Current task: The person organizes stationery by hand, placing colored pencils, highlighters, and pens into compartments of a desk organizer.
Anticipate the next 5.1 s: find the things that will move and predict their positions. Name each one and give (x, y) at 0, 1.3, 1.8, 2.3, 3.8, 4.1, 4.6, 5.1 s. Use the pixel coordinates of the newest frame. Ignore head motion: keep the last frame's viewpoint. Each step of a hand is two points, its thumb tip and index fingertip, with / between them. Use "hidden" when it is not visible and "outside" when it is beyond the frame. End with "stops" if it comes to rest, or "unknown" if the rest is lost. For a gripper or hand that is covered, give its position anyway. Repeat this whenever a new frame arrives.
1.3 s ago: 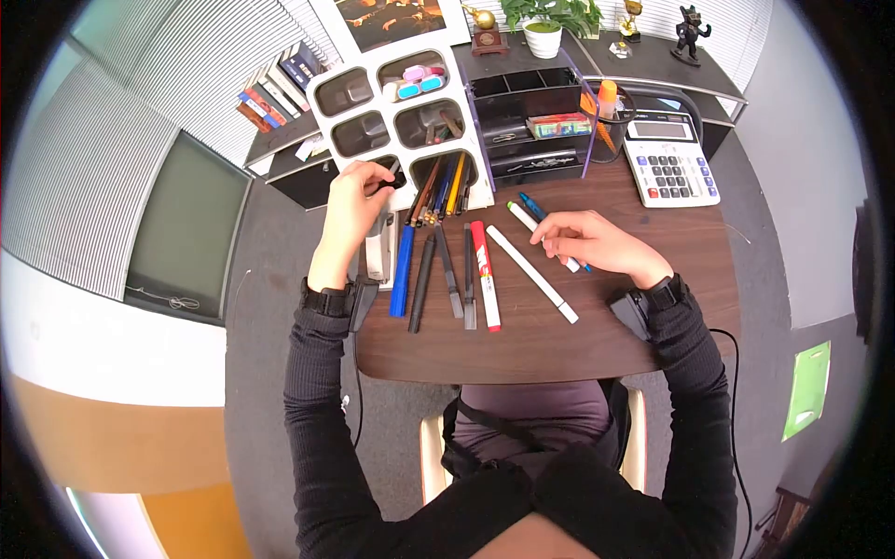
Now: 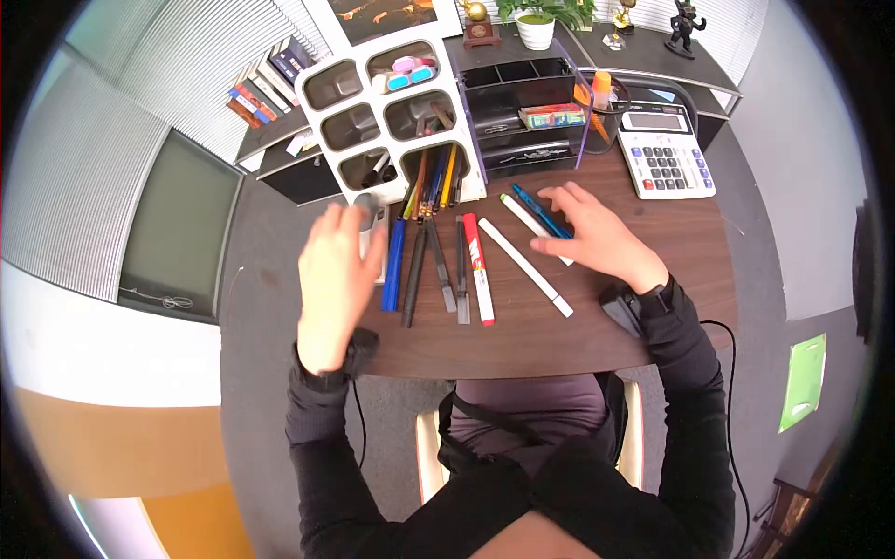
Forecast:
black pen with white band: (376, 169) (355, 131) stops
pair of gray pens: (452, 270) (442, 260) (461, 275) (339, 129) (361, 135) stops
blue and black markers: (403, 270) (403, 270) (403, 270) (401, 264) (347, 197) (364, 176) (353, 183) (353, 183)
red and white marker: (478, 270) (478, 270) (478, 270) (478, 270) (478, 270) (481, 268) (410, 216) (370, 182)
left hand: (379, 232)/(362, 222) (345, 150)/(348, 128) (358, 255)/(357, 243) (412, 313)/(405, 286) (342, 234)/(336, 203) (364, 194)/(351, 165) (354, 213)/(344, 187) (340, 239)/(331, 209)
right hand: (539, 242)/(543, 200) (469, 316)/(456, 305) (469, 308)/(463, 304) (336, 149)/(327, 135) (530, 292)/(530, 267) (501, 327)/(504, 308) (426, 273)/(421, 247) (407, 186)/(412, 152)

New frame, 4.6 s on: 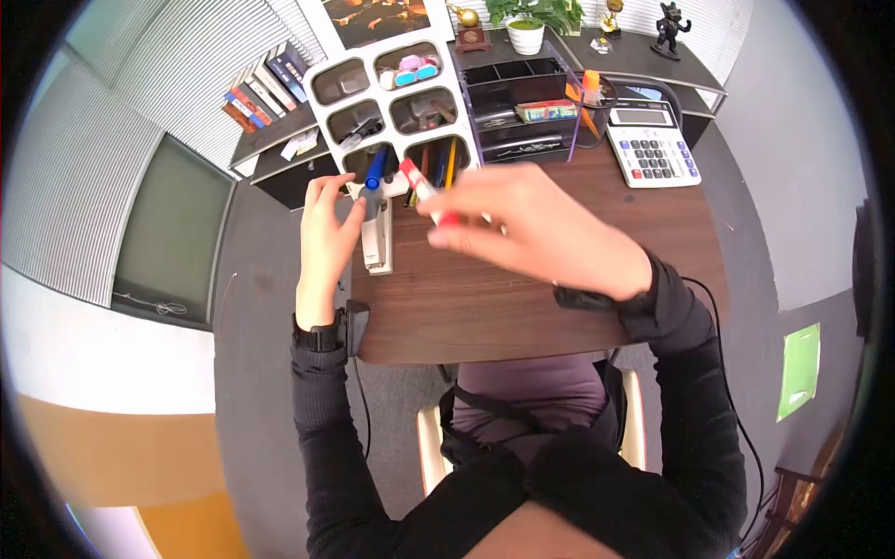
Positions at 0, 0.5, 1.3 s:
red and white marker: (425, 191) (375, 174) (375, 174)
white pen with gray band: (510, 236) (510, 236) (523, 277)
white pen with green tip: (524, 216) (524, 216) (526, 253)
left hand: (362, 201)/(352, 177) (348, 226)/(338, 198) (535, 318)/(527, 250)
right hand: (444, 238)/(438, 217) (418, 169)/(421, 140) (554, 300)/(538, 260)

